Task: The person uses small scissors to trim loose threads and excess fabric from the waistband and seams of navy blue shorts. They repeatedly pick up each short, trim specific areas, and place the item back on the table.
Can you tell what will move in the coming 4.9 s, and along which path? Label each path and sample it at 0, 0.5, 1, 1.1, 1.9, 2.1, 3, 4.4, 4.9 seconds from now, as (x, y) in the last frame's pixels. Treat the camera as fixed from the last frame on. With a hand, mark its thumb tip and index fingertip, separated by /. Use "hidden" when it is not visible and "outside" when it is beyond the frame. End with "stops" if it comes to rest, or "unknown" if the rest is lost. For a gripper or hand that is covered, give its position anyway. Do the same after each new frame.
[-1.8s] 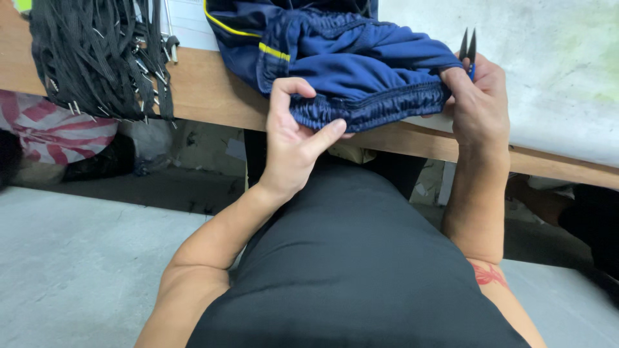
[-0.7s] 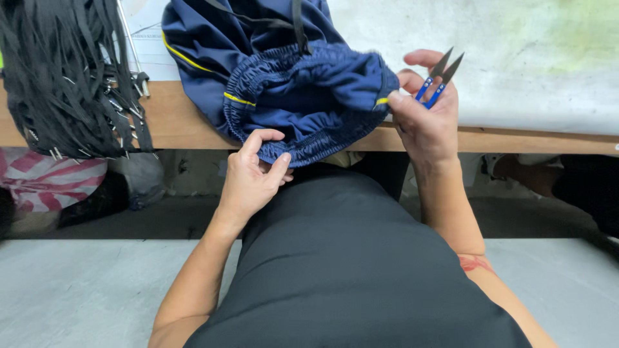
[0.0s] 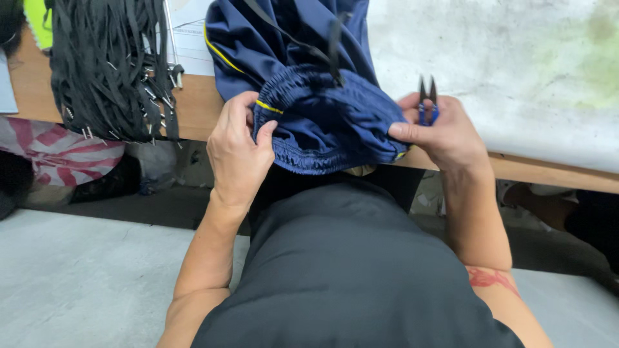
blue-handled thread snips: (427, 104) (461, 124) (462, 96) (468, 139) (407, 116) (463, 105) hidden (510, 48) (396, 62)
navy track pants with yellow piping: (305, 87) (315, 87) (313, 81) (306, 75) (299, 68) (307, 68) (297, 66) (386, 53) (366, 16)
left hand: (271, 121)/(254, 94) (254, 153)/(256, 144) (371, 136)/(387, 121) (365, 105)/(383, 86) (367, 108)/(403, 76) (325, 109)/(375, 71) (274, 137)/(297, 103) (339, 151)/(360, 148) outside
right hand: (393, 130)/(393, 111) (437, 98)/(449, 101) (436, 103)/(447, 81) (426, 108)/(439, 110) (387, 104)/(390, 106) (445, 83)/(443, 93) unknown

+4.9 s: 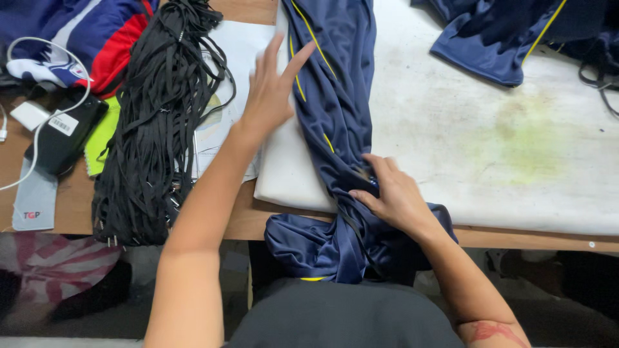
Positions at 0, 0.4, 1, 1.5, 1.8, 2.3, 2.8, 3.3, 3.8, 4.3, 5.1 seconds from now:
blue-handled thread snips: (369, 180) (384, 166) (410, 140) (412, 138) (387, 130) (407, 147) (372, 149) (384, 146) (424, 147) (376, 149) (368, 146)
navy track pants with yellow piping: (343, 150) (380, 140) (444, 121) (443, 139) (444, 142) (447, 147) (441, 154) (439, 153) (448, 151) (437, 153) (433, 150)

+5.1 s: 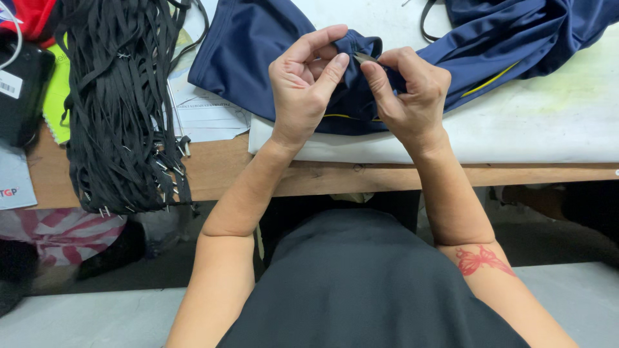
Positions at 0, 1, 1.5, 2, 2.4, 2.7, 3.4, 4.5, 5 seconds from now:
blue-handled thread snips: (374, 64) (388, 62) (508, 73) (421, 99) (354, 134) (380, 73) (438, 69) (395, 79) (409, 39)
navy track pants with yellow piping: (459, 58) (463, 56) (452, 64) (444, 70) (425, 78) (438, 69) (485, 53) (464, 56) (462, 44)
right hand: (363, 60)/(378, 65) (359, 62)/(387, 48) (486, 59)/(490, 55) (406, 87)/(409, 63) (331, 123)/(339, 101) (358, 59)/(364, 62) (409, 50)/(409, 46) (399, 75)/(407, 68) (386, 34)/(399, 20)

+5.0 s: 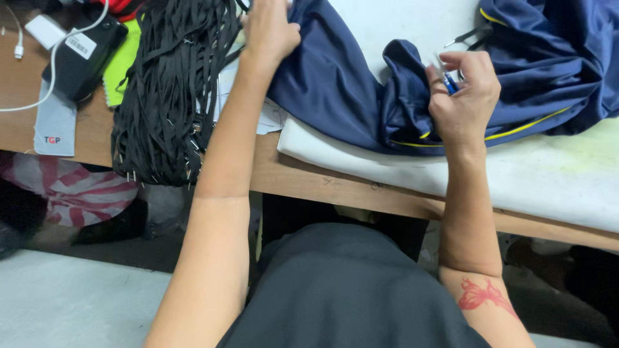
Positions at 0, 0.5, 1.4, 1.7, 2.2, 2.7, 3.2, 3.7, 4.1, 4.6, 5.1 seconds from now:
blue-handled thread snips: (446, 77) (415, 48) (435, 57) (450, 81) (434, 57) (415, 71) (410, 72) (414, 67) (408, 69) (409, 66) (462, 39)
navy track pants with yellow piping: (493, 92) (500, 92) (505, 90) (501, 96) (505, 96) (509, 97) (508, 96) (507, 97) (504, 95) (506, 93) (512, 87)
left hand: (304, 20)/outside (371, 61)/(375, 31) (380, 58)/(389, 63) (382, 61)/(390, 68) (380, 63)/(389, 67) (384, 65)/(391, 72) (381, 65)/(391, 72) (381, 63)/(391, 71) (376, 54)/(385, 66) (376, 52)/(384, 66) (374, 56)/(375, 57)
right hand: (426, 69)/(440, 59) (391, 43)/(391, 51) (398, 58)/(406, 51) (408, 64)/(420, 60) (415, 66)/(434, 64) (408, 68)/(424, 77) (404, 66)/(423, 75) (409, 64)/(426, 72) (398, 71)/(420, 71) (407, 59)/(426, 67) (432, 40)/(437, 46)

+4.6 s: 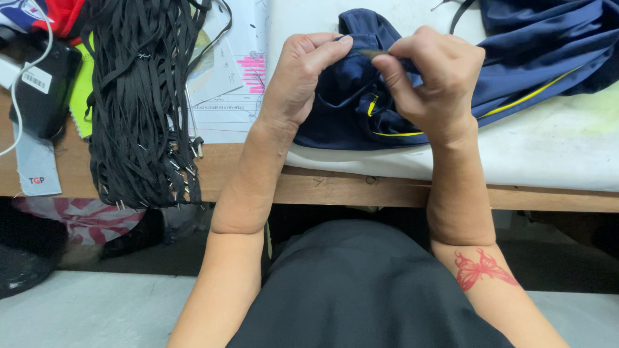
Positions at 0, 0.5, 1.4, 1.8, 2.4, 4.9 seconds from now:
blue-handled thread snips: (383, 55) (442, 14) (455, 30) (373, 44) (379, 47) (600, 74)
left hand: (346, 42)/(357, 56) (343, 49)/(344, 49) (322, 68)/(327, 3) (337, 60)/outside (327, 56)/(333, 4) outside
right hand: (379, 49)/(402, 54) (408, 20)/(414, 25) (433, 15)/(450, 16) (366, 47)/(380, 39) (384, 42)/(397, 47) (588, 49)/(588, 57)

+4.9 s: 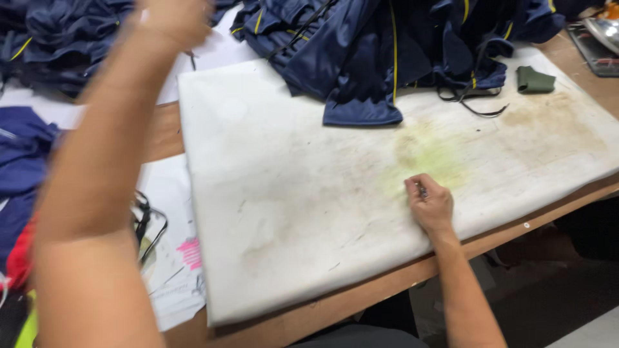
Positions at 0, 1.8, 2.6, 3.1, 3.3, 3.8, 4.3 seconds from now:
blue-handled thread snips: (422, 190) hidden (295, 314) outside (271, 324) (268, 332) (255, 324)
navy track pants with yellow piping: hidden (271, 233) (263, 278) (260, 282) (250, 290) (251, 306) (255, 302)
right hand: (405, 180)/(409, 183) (385, 215)/(389, 199) (302, 310)/(286, 305) (240, 345)/(223, 340) (234, 328)/(237, 314) (245, 337)/(252, 314) (249, 325)/(259, 320)

